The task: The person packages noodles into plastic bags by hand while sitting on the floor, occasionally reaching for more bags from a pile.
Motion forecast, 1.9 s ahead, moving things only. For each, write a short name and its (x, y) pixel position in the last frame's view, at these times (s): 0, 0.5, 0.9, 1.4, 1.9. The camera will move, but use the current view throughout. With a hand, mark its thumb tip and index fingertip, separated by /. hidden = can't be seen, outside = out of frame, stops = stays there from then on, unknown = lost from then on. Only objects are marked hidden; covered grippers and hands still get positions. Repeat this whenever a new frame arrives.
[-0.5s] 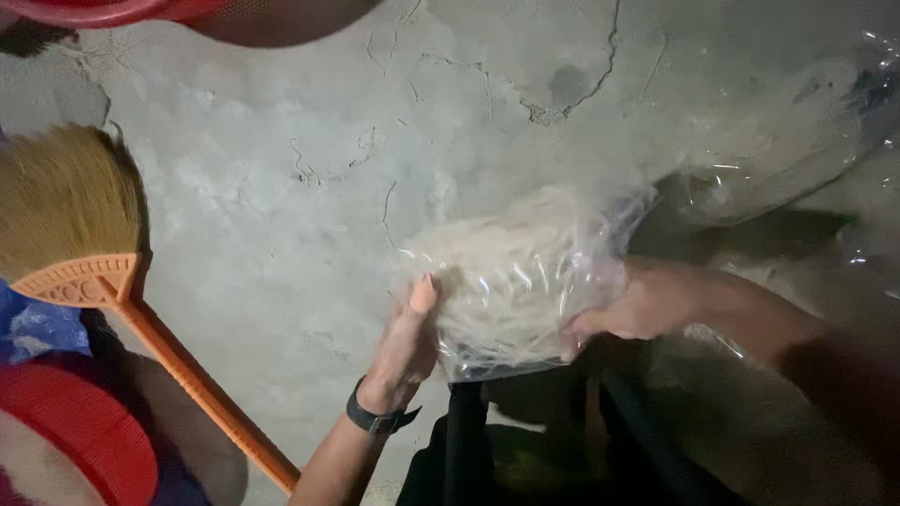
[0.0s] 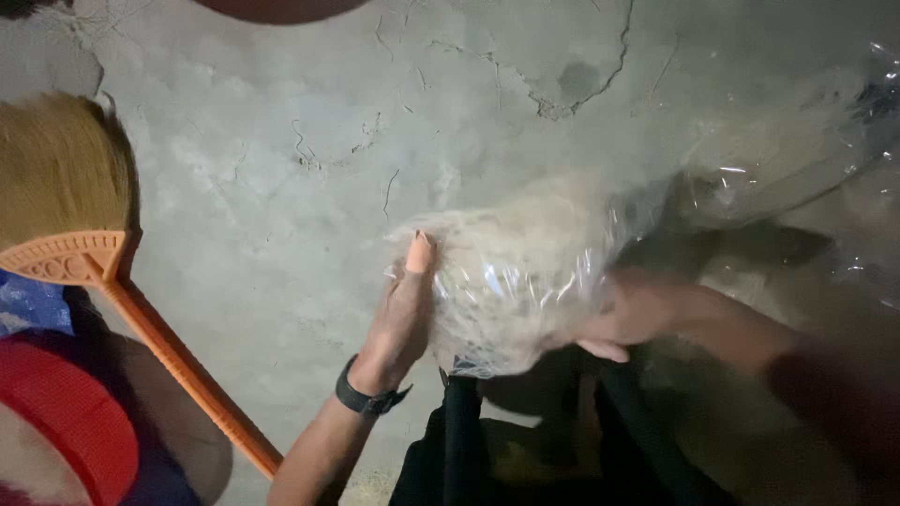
clear plastic bag of noodles: (523, 273) (521, 254) (523, 248) (531, 252) (533, 258)
left hand: (423, 244)/(451, 234) (446, 236)/(453, 229) (439, 255)/(458, 224) (440, 245)/(455, 222) (415, 263)/(436, 232)
right hand: (549, 341)/(555, 359) (586, 303)/(555, 265) (558, 308)/(536, 310) (668, 361)/(659, 284) (606, 311)/(635, 286)

